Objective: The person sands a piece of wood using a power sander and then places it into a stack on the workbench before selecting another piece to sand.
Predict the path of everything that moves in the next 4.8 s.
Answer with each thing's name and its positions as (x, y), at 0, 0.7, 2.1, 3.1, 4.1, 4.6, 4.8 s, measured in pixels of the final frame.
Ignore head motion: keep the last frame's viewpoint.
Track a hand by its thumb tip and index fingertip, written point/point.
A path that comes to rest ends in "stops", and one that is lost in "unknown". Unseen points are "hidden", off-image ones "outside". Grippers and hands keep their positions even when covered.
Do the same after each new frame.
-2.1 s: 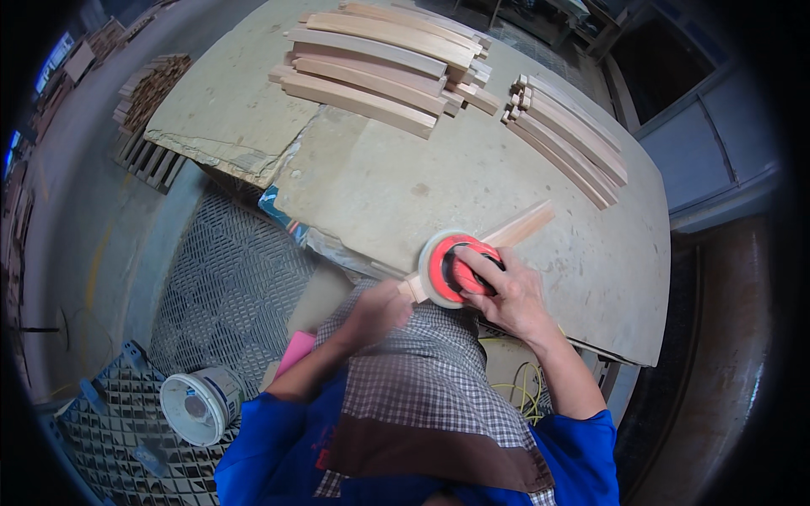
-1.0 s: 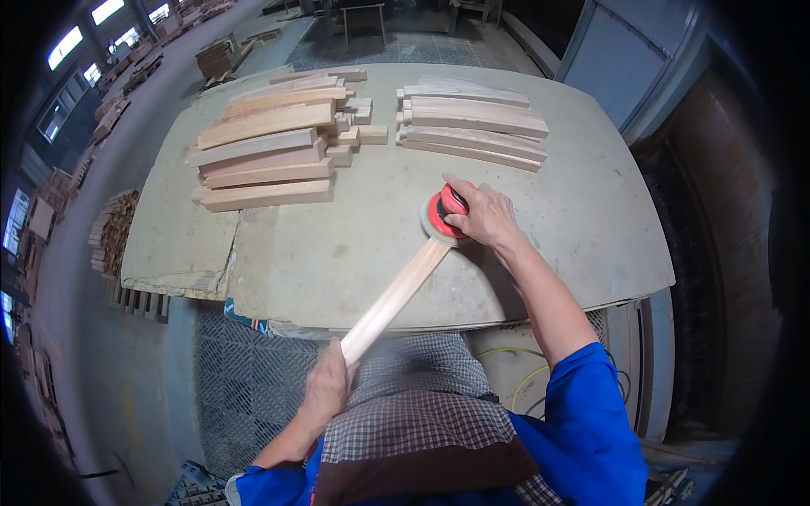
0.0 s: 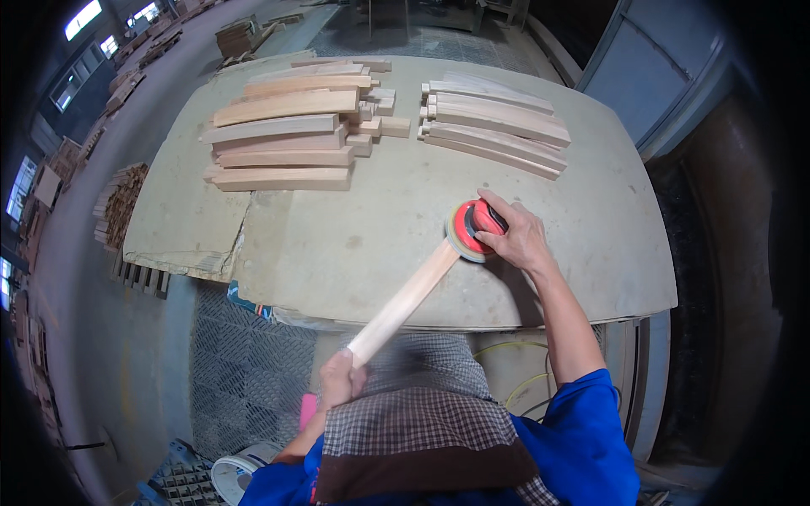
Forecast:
red power sander: (477, 229) (445, 243) (396, 309) (365, 322) (415, 277) (465, 202) (446, 205)
left hand: (344, 347)/(363, 354) (350, 347)/(362, 357) (367, 348)/(376, 351) (367, 339)/(378, 351) (352, 346)/(362, 359) (341, 340)/(350, 345) (358, 356)/(346, 340)
right hand: (481, 236)/(483, 191) (451, 247)/(445, 203) (416, 328)/(391, 300) (384, 333)/(352, 302) (426, 301)/(410, 254) (469, 207)/(469, 165) (453, 211)/(447, 167)

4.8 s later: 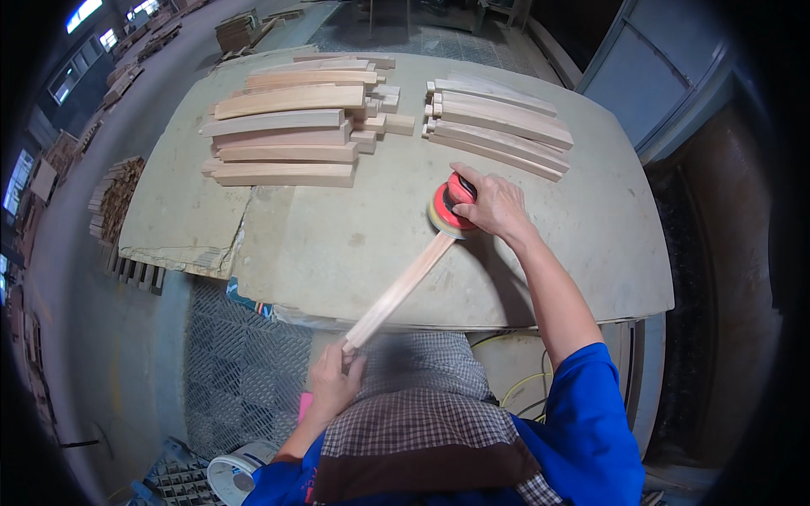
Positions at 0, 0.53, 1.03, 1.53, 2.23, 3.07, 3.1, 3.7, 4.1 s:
red power sander: (454, 205) (472, 209) (446, 224) (438, 246) (402, 273) (379, 286) (383, 285) (369, 306) (409, 287)
left hand: (362, 355)/(351, 339) (350, 339)/(352, 336) (359, 346)/(355, 341) (356, 338)/(355, 340) (365, 345)/(363, 340) (370, 342)/(366, 337) (370, 342)/(366, 338) (367, 336)/(367, 344) (366, 334)/(370, 334)
right hand: (462, 210)/(457, 166) (477, 219)/(478, 174) (451, 227)/(444, 182) (448, 263)/(443, 216) (414, 279)/(396, 233) (391, 292)/(368, 248) (390, 286)/(368, 244) (388, 324)/(357, 280) (425, 303)/(408, 260)

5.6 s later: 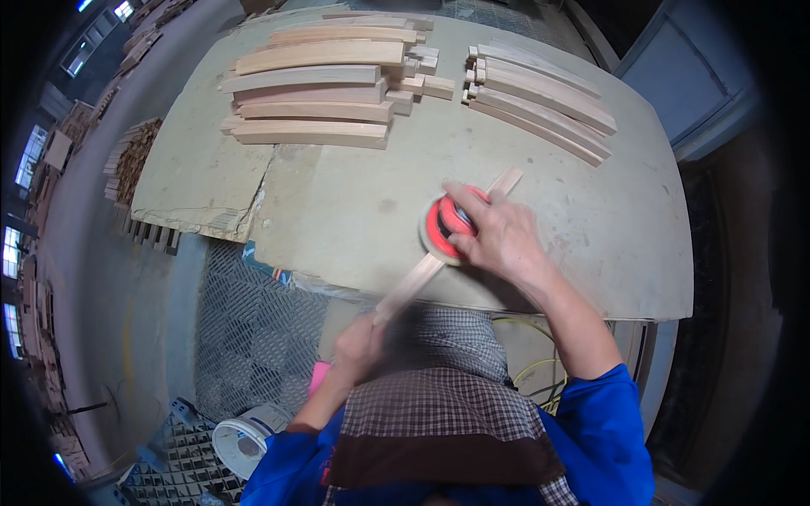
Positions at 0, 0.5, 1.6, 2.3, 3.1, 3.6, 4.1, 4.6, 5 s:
red power sander: (456, 223) (465, 255) (491, 186) (442, 232) (412, 270) (498, 185) (434, 246) (396, 294) (403, 300)
curved wooden slat: (443, 250) (433, 240) (420, 247) (414, 256) (426, 246) (431, 248) (431, 261) (429, 249) (430, 251)
left hand: (381, 323)/(378, 315) (369, 311)/(376, 310) (376, 322)/(376, 318) (376, 322)/(370, 311) (381, 322)/(375, 309) (388, 323)/(373, 301) (358, 321)/(373, 328) (369, 307)/(381, 324) (378, 306)/(382, 317)
right hand: (459, 237)/(452, 185) (463, 275)/(464, 232) (495, 202)/(502, 154) (452, 254)/(443, 202) (418, 293)/(401, 255) (501, 193)/(503, 145) (441, 261)/(433, 210) (409, 315)/(387, 280) (424, 320)/(397, 300)

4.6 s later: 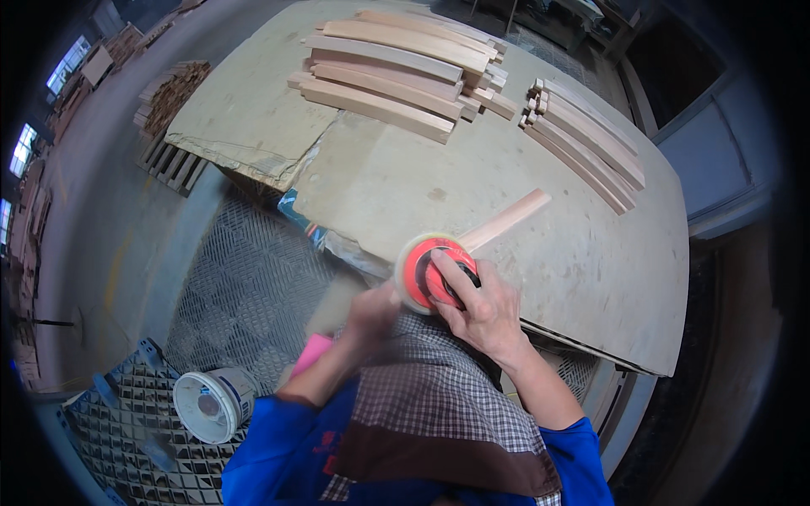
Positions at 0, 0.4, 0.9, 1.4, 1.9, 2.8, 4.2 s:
red power sander: (437, 272) (443, 280) (442, 269) (478, 281) (515, 244) (522, 208) (440, 247)
curved wooden slat: (466, 244) (467, 246) (473, 247) (472, 238) (466, 231) (448, 239) (464, 239)
left hand: (395, 285)/(400, 305) (404, 286)/(404, 298) (407, 299)/(403, 307) (378, 271)/(389, 287) (385, 290)/(385, 288) (374, 291)/(376, 299) (399, 302)/(399, 294)
right hand: (441, 297)/(436, 255) (451, 306)/(439, 277) (447, 285)/(439, 227) (477, 308)/(488, 258) (512, 260)/(534, 214) (525, 221)/(542, 179) (442, 260)/(438, 201)

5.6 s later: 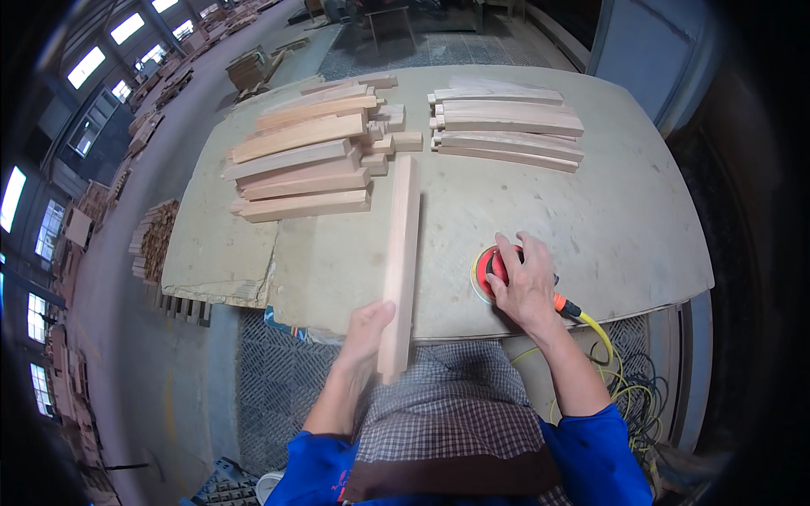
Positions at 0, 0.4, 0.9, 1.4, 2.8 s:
curved wooden slat: (401, 266) (430, 273) (500, 174) (507, 144) (494, 131)
curved wooden slat: (302, 206) (302, 206) (302, 206) (302, 206) (383, 280)
left hand: (390, 301)/(404, 310) (375, 301)/(423, 311) (403, 305)/(391, 292) (403, 309)/(393, 295) (354, 323)/(330, 298)
right hand: (495, 272)/(503, 232) (427, 278)/(420, 283) (507, 158)/(509, 164) (510, 135)/(506, 142) (485, 232)/(489, 205)

